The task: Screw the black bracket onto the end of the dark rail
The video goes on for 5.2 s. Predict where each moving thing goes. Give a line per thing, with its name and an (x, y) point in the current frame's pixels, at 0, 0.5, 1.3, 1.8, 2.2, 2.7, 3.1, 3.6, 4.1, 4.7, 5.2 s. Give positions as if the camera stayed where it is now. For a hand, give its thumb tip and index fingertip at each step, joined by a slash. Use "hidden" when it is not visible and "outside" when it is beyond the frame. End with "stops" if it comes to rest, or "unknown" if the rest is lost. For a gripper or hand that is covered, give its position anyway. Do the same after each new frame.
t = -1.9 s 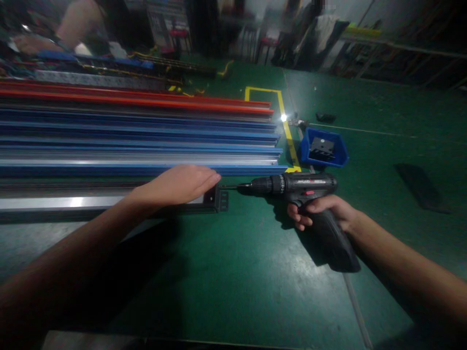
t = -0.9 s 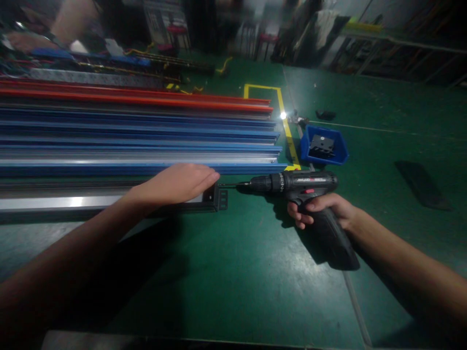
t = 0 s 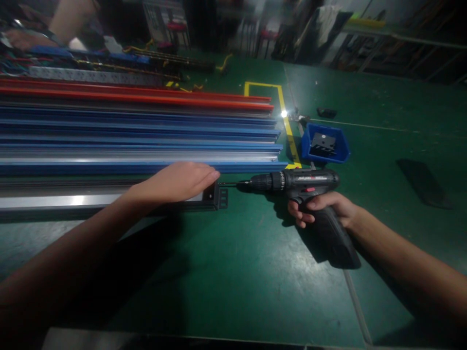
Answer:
right hand: (311, 207)/(297, 208) (311, 204)/(296, 207) (311, 205)/(297, 207) (312, 205)/(297, 207) (311, 196)/(294, 201) (311, 196)/(295, 201) (311, 197)/(295, 202) (311, 196)/(294, 201) (310, 193)/(294, 200) (309, 190)/(294, 199) (310, 189)/(294, 200)

